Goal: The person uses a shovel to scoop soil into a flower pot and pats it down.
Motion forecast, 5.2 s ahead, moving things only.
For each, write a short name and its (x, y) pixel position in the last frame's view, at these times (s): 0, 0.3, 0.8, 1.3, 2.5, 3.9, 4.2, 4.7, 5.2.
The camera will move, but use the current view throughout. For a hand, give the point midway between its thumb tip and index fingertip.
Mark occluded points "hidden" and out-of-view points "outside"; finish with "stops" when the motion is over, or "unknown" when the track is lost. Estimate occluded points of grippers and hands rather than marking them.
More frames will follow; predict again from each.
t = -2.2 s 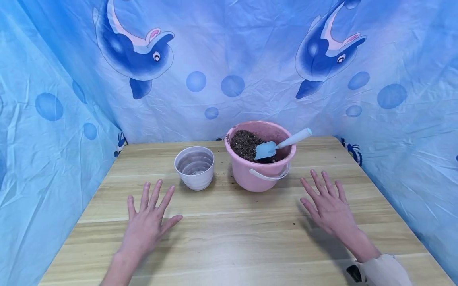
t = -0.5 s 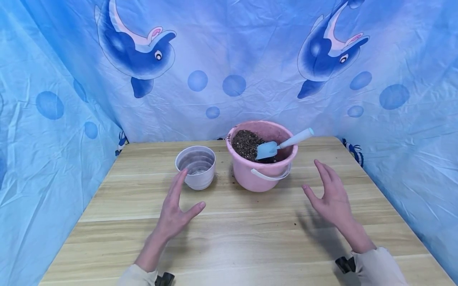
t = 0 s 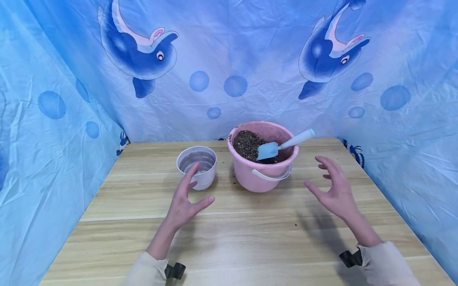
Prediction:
left hand: (200, 182) (204, 175) (207, 166) (203, 154) (213, 141) (237, 141) stops
right hand: (310, 171) (314, 164) (319, 148) (311, 138) (298, 133) (287, 140) (286, 142) (286, 146) (282, 149)

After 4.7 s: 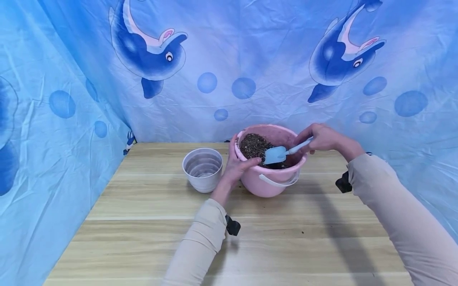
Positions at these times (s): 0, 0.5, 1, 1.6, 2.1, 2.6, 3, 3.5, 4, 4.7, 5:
light blue plastic shovel: (288, 153) (286, 153) (286, 153) (281, 153) (279, 153) (276, 154) stops
right hand: (295, 150) (290, 153) (290, 154) (284, 155) (282, 154) (277, 154) stops

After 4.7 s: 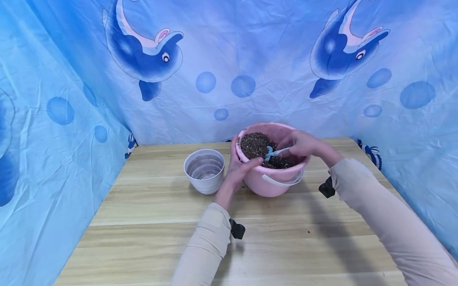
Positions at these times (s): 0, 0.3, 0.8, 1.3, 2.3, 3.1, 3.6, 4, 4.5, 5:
light blue plastic shovel: (275, 153) (275, 153) (275, 151) (276, 150) (280, 148) (282, 146) (282, 144) (282, 144) (279, 143) (273, 142)
left hand: (244, 146) (244, 146) (244, 146) (244, 145) (245, 145) (244, 145) (245, 145) (244, 145) (241, 145) (235, 142)
right hand: (275, 154) (276, 153) (276, 152) (279, 151) (283, 150) (286, 149) (285, 146) (285, 148) (282, 146) (276, 145)

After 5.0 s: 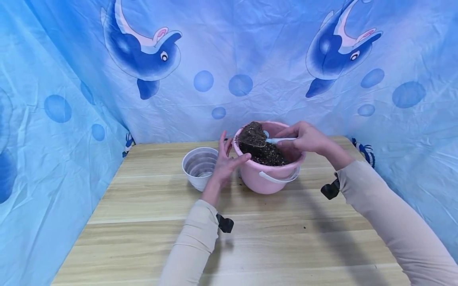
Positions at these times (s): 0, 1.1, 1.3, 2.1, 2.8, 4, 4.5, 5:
light blue plastic shovel: (270, 141) (257, 141) (256, 140) (246, 142) (237, 143) (222, 143) (217, 144) (216, 144)
left hand: (233, 140) (223, 141) (222, 141) (214, 142) (206, 143) (192, 145) (188, 148) (187, 152)
right hand: (273, 143) (260, 142) (258, 142) (246, 145) (238, 145) (223, 144) (217, 145) (216, 146)

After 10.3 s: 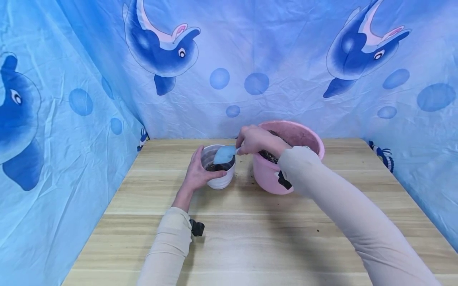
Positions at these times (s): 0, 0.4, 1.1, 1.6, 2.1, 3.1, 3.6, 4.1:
light blue plastic shovel: (235, 151) (235, 142) (242, 130) (244, 125) (250, 122) (278, 130) (290, 134) (299, 137)
right hand: (232, 151) (235, 143) (245, 132) (248, 127) (253, 124) (280, 132) (294, 134) (304, 137)

